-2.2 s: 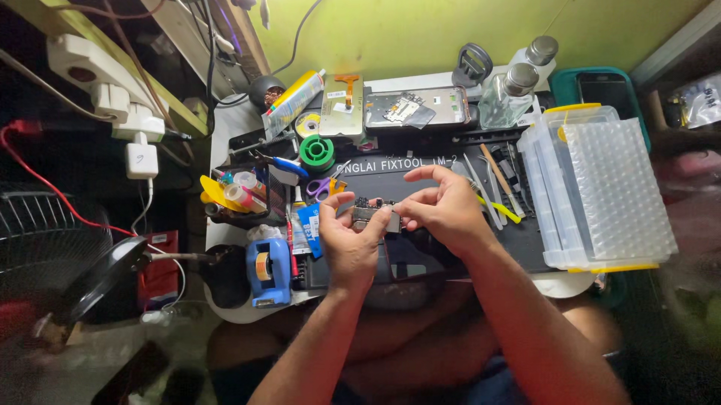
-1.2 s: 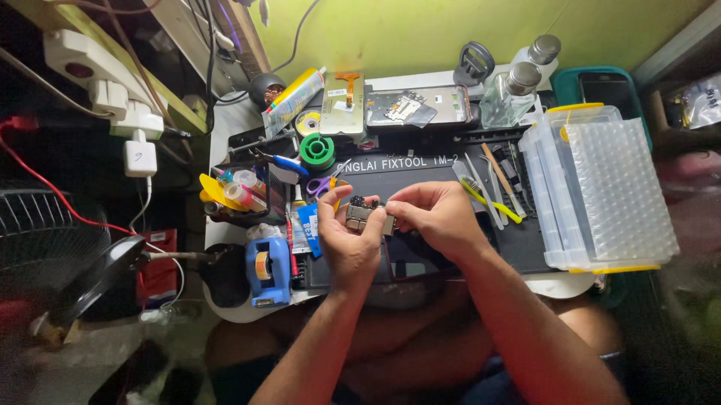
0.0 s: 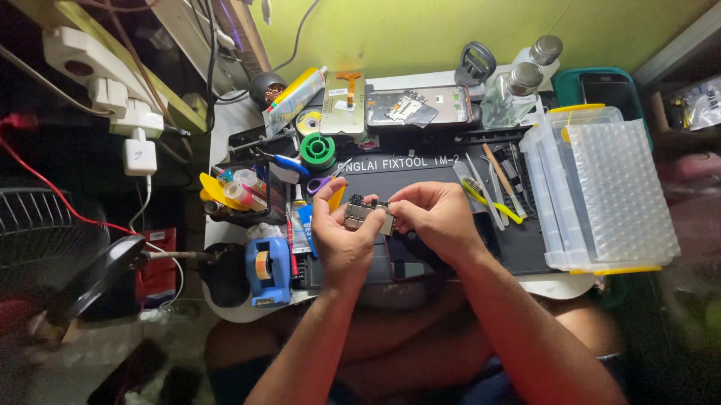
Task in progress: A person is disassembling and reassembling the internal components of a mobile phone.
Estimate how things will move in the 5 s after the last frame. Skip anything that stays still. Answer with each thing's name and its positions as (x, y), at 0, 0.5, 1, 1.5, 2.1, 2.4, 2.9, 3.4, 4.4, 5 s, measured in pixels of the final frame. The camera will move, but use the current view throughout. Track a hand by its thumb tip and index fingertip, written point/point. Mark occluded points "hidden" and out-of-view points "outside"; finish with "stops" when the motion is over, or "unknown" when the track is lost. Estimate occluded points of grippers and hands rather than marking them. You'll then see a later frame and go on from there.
phone motherboard: (367, 215) (368, 216) (362, 218) (323, 206) (315, 225) (314, 220) (320, 221) (322, 221) stops
left hand: (382, 212)/(345, 181) (388, 214)/(347, 179) (380, 212)/(338, 174) (319, 187)/(323, 178) (302, 205)/(317, 175) (284, 203)/(315, 163) (271, 202)/(322, 159) (267, 200)/(326, 158) (258, 206)/(320, 158) (255, 208)/(327, 163)
right hand: (392, 207)/(391, 203) (390, 214)/(389, 208) (385, 210)/(383, 204) (366, 153)/(360, 155) (364, 198)/(360, 197) (380, 212)/(377, 198) (363, 209)/(358, 210) (372, 215)/(365, 204) (362, 204)/(364, 179) (366, 191)/(358, 182)

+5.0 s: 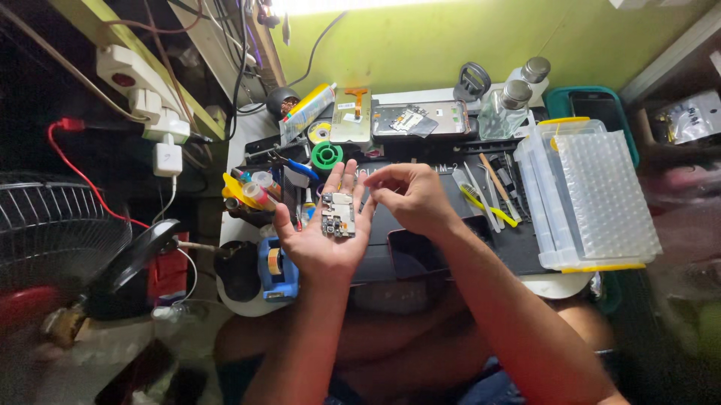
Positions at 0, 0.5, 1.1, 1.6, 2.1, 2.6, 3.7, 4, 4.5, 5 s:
phone motherboard: (338, 215) (385, 191) (412, 189) (385, 190) stops
phone body with screen and battery: (421, 253) (421, 253) (446, 247) (441, 252) (430, 237) (430, 187) (395, 198) (396, 198) (386, 208) (383, 236)
red phone back cover: hidden hidden hidden hidden hidden hidden (415, 204) (416, 198) (423, 213) (440, 262)
left hand: (275, 201)/(338, 165) (306, 183)/(355, 159) (433, 278)/(426, 224) (434, 278)/(425, 230) (438, 271)/(428, 209) (408, 199)/(370, 164) (419, 198)/(351, 158) (417, 204)/(349, 154) (390, 213)/(361, 162) (382, 216)/(397, 180)
right hand: (373, 191)/(366, 182) (391, 178)/(389, 165) (424, 189)/(427, 180) (402, 190)/(409, 180) (442, 269)/(431, 215) (426, 223)/(445, 171) (441, 233)/(416, 195) (439, 233)/(407, 193) (427, 213)/(403, 179) (429, 226)/(419, 197)

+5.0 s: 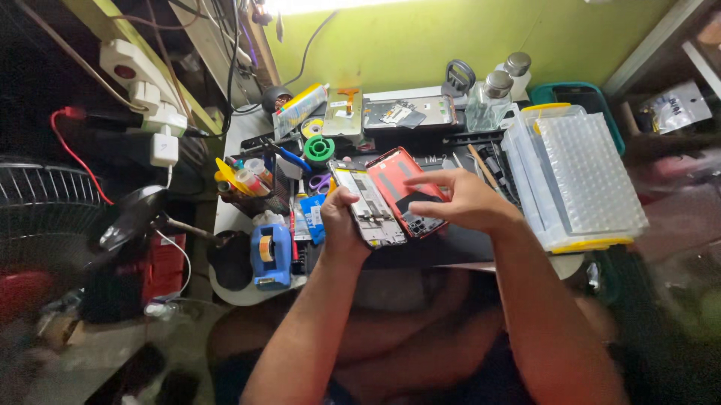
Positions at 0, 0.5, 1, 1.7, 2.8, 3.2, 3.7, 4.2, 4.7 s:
phone motherboard: (371, 175) (371, 175) (371, 175) hidden (406, 159) (420, 155) (393, 177) (386, 191) (401, 175)
phone body with screen and battery: (367, 206) (364, 220) (370, 230) (391, 201) (362, 209) (381, 217) (387, 231) stops
red phone back cover: (408, 192) (464, 177) (464, 178) (449, 169) stops
left hand: (365, 185)/(381, 155) (350, 218)/(373, 173) (355, 196)/(380, 191) (308, 176)/(392, 190) (362, 196)/(351, 160) (385, 205)/(359, 154) (397, 230)/(370, 166) stops
right hand: (414, 202)/(404, 175) (465, 198)/(466, 180) (463, 203)/(473, 185) (422, 196)/(420, 181) (412, 164)/(419, 153) (433, 159)/(434, 152) (402, 180)/(407, 167) (398, 190)/(399, 178) (413, 176)/(415, 165)

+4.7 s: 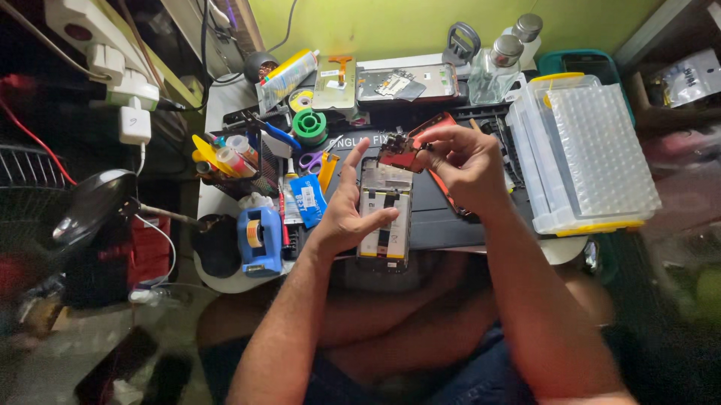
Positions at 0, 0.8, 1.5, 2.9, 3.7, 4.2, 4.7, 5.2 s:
phone motherboard: (401, 154) (385, 174) (385, 177) (384, 177) (383, 178) (376, 172) stops
left hand: (393, 217)/(364, 143) (391, 214)/(365, 142) (389, 214)/(363, 141) (396, 223)/(371, 153) (397, 225)/(373, 154) (388, 208)/(363, 142) (367, 186)/(354, 147) (368, 194)/(370, 151)
right hand: (414, 155)/(416, 142) (399, 175)/(400, 163) (406, 170)/(404, 153) (398, 170)/(404, 152) (392, 172)/(405, 149) (397, 161)/(397, 156) (404, 176)/(394, 162) (380, 186)/(392, 155)

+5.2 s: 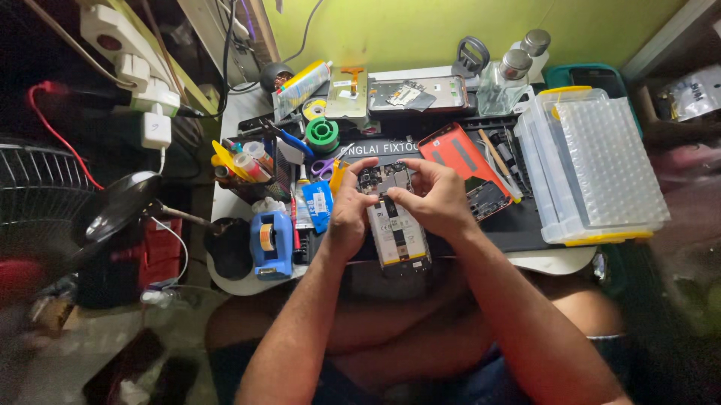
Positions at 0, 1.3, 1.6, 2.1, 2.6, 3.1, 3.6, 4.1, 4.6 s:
left hand: (379, 199)/(382, 158) (378, 201)/(376, 166) (380, 200)/(376, 166) (385, 189)/(374, 166) (390, 196)/(372, 170) (394, 196)/(376, 174) stops
right hand: (391, 192)/(402, 163) (379, 197)/(384, 169) (379, 198)/(384, 166) (412, 191)/(407, 175) (405, 199)/(402, 185) (403, 201)/(400, 185) (399, 208)/(397, 185) (399, 209)/(395, 187) (398, 210)/(393, 190)

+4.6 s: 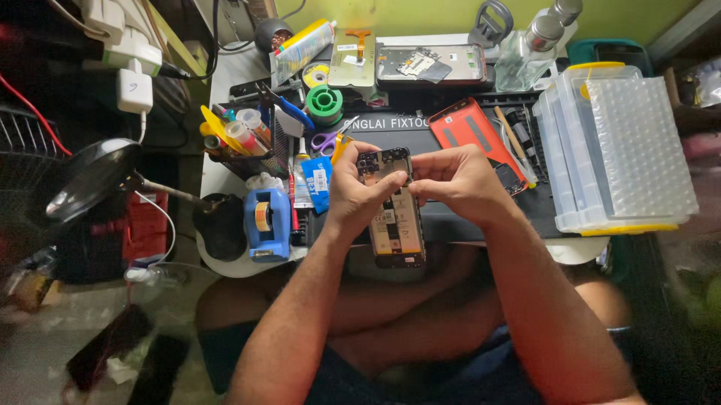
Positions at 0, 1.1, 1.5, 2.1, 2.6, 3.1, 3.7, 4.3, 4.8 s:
phone motherboard: (384, 164) (384, 165) (384, 165) (383, 167) (384, 165) (385, 167) (384, 167) (372, 152) (368, 153)
phone body with screen and battery: (393, 208) (394, 208) (393, 208) (392, 208) (392, 208) (393, 209) (391, 210) (393, 191) (399, 184)
left hand: (403, 177)/(383, 157) (404, 178)/(382, 157) (403, 178)/(381, 157) (402, 181)/(378, 160) (402, 180)/(381, 160) (404, 182)/(382, 160) (404, 183)/(381, 161) (391, 158)/(367, 144) (381, 152)/(372, 135)
right hand: (408, 192)/(403, 170) (411, 183)/(408, 167) (410, 182)/(407, 169) (408, 185)/(405, 171) (411, 186)/(407, 172) (412, 183)/(408, 173) (410, 187)/(408, 175) (406, 196)/(407, 146) (403, 226)/(404, 165)

